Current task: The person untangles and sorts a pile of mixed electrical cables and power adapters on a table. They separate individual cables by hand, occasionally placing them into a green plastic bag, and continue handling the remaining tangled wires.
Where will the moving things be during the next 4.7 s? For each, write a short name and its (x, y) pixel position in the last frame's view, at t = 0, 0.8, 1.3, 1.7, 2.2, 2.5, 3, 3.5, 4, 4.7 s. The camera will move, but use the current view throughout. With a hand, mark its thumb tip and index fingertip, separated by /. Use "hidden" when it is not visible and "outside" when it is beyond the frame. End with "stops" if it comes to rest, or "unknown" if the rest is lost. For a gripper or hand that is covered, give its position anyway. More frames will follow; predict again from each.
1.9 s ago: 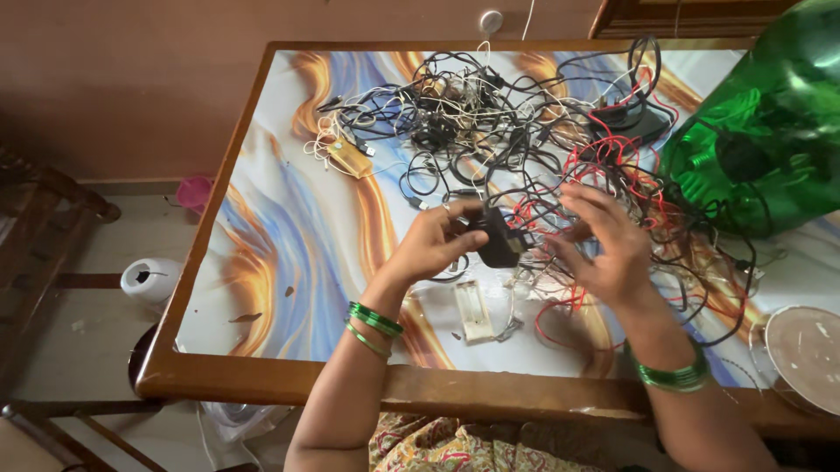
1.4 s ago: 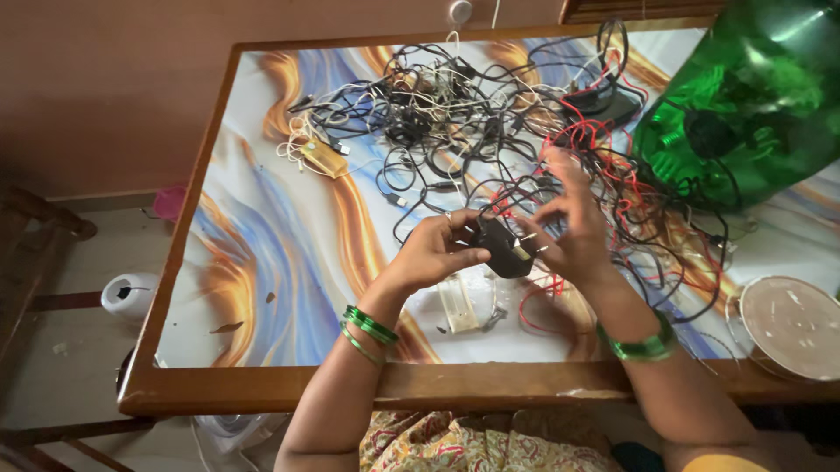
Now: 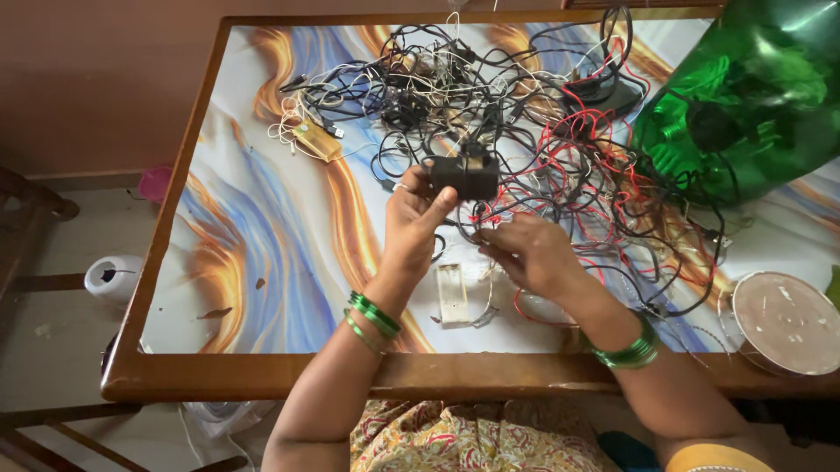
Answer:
black power adapter with cord: (465, 178) (493, 241) (473, 181) (480, 197) (476, 204) (408, 180) (248, 160) (164, 178) (369, 165) (352, 165)
tangle of red and black wires: (588, 186) (588, 186) (588, 186) (588, 186) (588, 186) (591, 192) (581, 176) (594, 183) (592, 182) (569, 201)
white battery box with thin wire: (453, 294) (453, 294) (453, 294) (453, 294) (453, 294) (453, 294) (475, 272) (493, 255) (472, 270) (472, 270)
left hand: (457, 192)/(446, 165) (482, 250)/(497, 204) (473, 195)/(448, 161) (479, 212)/(463, 184) (464, 221)/(481, 176) (420, 189)/(405, 151) (259, 154)/(223, 139) (183, 177)/(139, 164) (377, 171)/(363, 146) (364, 164)/(338, 140)
right hand: (487, 252)/(482, 239) (550, 208)/(547, 206) (488, 244)/(491, 233) (477, 255)/(485, 244) (499, 237)/(498, 226) (477, 252)/(487, 195) (616, 182)/(626, 161) (637, 201)/(658, 169) (502, 235)/(501, 208) (503, 88)/(506, 85)

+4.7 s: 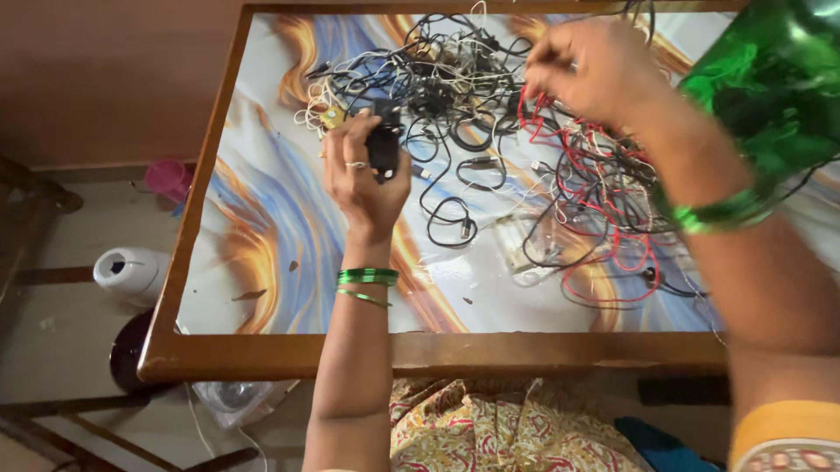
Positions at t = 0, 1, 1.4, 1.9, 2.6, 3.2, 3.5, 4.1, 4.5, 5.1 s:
black power adapter with cord: (383, 146) (395, 138) (459, 174) (473, 179) (447, 153) (490, 198) (445, 143) (495, 213) (457, 148) (486, 214)
tangle of red and black wires: (597, 184) (618, 181) (628, 179) stops
left hand: (393, 146)/(373, 119) (417, 155)/(389, 116) (466, 196)/(455, 154) (469, 199)/(467, 165) (456, 173)/(442, 138) (475, 214)/(484, 176) (452, 163)/(437, 130) (479, 226)/(497, 191) (456, 166)/(452, 135) (471, 224)/(487, 192)

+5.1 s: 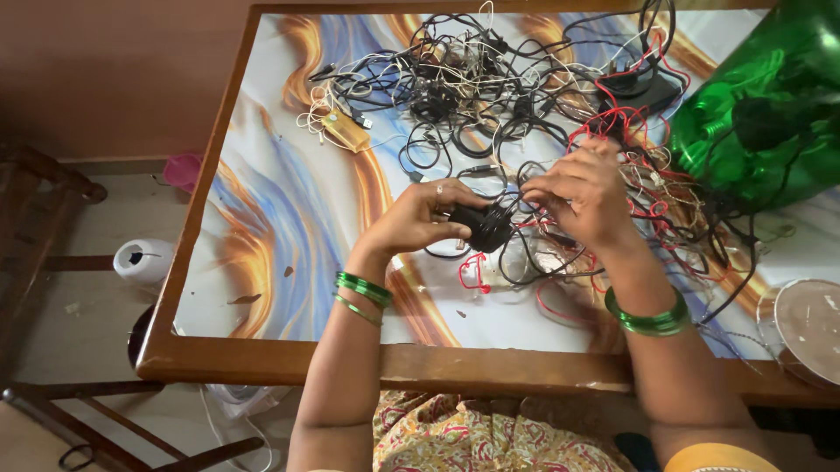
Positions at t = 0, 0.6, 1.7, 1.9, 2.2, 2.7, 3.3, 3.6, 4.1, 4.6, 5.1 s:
black power adapter with cord: (483, 227) (469, 162) (792, 58) hidden hidden hidden hidden hidden hidden hidden hidden
tangle of red and black wires: (637, 203) (637, 203) (637, 203) (637, 203) (637, 203) (637, 203) (608, 188) (603, 177) (599, 181) (596, 188) (589, 192)
white battery box with thin wire: (501, 269) (501, 269) (501, 269) (501, 269) (501, 269) (501, 269) (501, 269) (501, 269) (483, 242) (391, 185) (394, 203)
left hand: (469, 236)/(485, 204) (463, 183)/(464, 150) (521, 233)/(527, 186) (518, 236)/(526, 190) (501, 216)/(496, 154) (509, 204)/(492, 150) (447, 205)/(446, 178) (408, 183)/(392, 164) (486, 259)/(482, 231) (391, 207)/(390, 193) (531, 305)/(548, 255)
right hand: (520, 200)/(528, 191) (484, 219)/(489, 221) (804, 85)/(839, 58) outside unknown

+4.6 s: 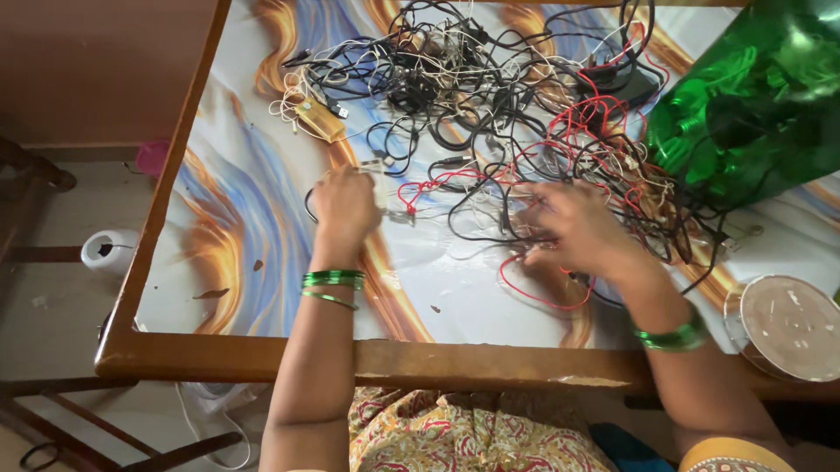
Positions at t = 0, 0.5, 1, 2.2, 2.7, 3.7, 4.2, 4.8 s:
tangle of red and black wires: (577, 184) (570, 189) (561, 183) (560, 183) (562, 196) (549, 194) stops
long black cable: hidden hidden hidden (522, 248) (571, 175) (553, 134) (537, 184) (516, 249)
white battery box with thin wire: (373, 181) (362, 224) stops
left hand: (373, 203)/(372, 189) (515, 301)/(530, 251) (451, 212)/(429, 203) (509, 243)/(488, 238) (458, 197)/(441, 196) (358, 140)/(350, 138) (499, 227)/(490, 218) (458, 181)/(438, 168)
right hand: (531, 264)/(522, 215) (600, 222)/(605, 200) (555, 195)/(563, 182) (518, 272)/(520, 231) (695, 167)/(679, 181) (783, 161)/(782, 162) (527, 227)/(540, 179) (535, 263)/(539, 254)

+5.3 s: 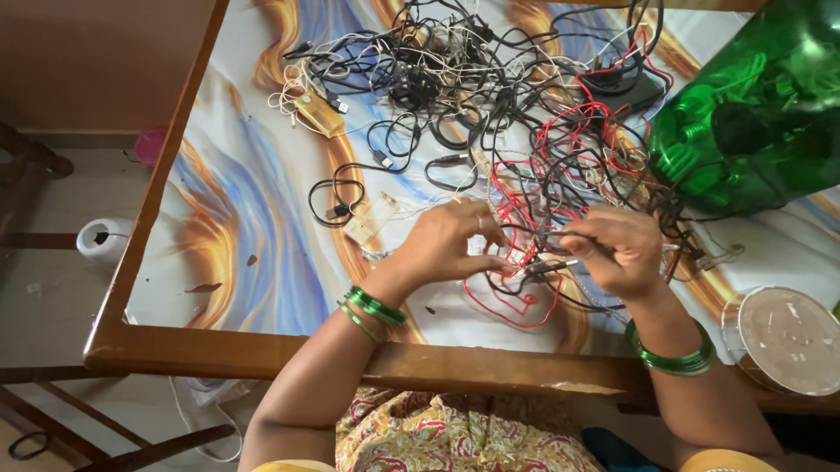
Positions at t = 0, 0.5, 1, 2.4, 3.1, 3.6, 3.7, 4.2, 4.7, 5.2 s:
tangle of red and black wires: (564, 190) (565, 195) (563, 199) (587, 185) stops
long black cable: (541, 236) (572, 195) (603, 177) (331, 149) (539, 244) (447, 164) (467, 176) (490, 219) (479, 215) (458, 165)
left hand: (502, 260)/(492, 239) (442, 194)/(451, 185) (463, 222)/(450, 213) (321, 137)/(326, 129) (506, 275)/(499, 290) (465, 179)/(467, 154) (479, 198)/(474, 183) (486, 241)/(514, 217) (496, 260)/(481, 223) (480, 215)/(480, 145)
right hand: (559, 239)/(566, 233) (665, 195)/(657, 210) (745, 171)/(728, 184) (529, 238)/(548, 241) (606, 190)/(609, 192) (517, 248)/(509, 232) (537, 236)/(529, 231) (518, 232)/(525, 231) (571, 210)/(571, 199) (516, 251)/(508, 234)

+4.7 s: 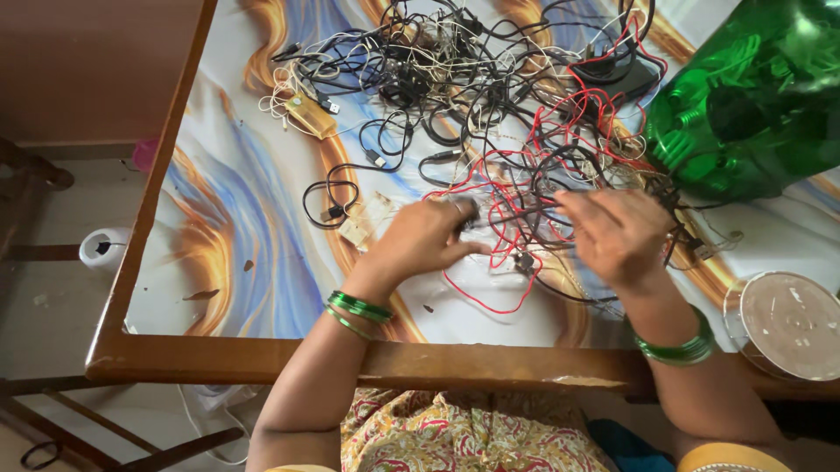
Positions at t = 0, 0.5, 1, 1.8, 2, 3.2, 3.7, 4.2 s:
long black cable: (467, 214) (444, 165) (480, 220) (474, 201) (450, 172) (514, 230) hidden hidden
left hand: (487, 258)/(471, 222) (465, 214)/(464, 144) (453, 257)/(495, 226) (442, 226)/(474, 230) (472, 228)/(467, 184) (506, 239)/(503, 216) (475, 208)/(468, 199) (451, 186)/(443, 181)
right hand: (558, 205)/(557, 194) (506, 249)/(498, 232) (511, 246)/(508, 238) (510, 238)/(505, 226) (502, 260)/(490, 243) (528, 242)/(519, 211) unknown

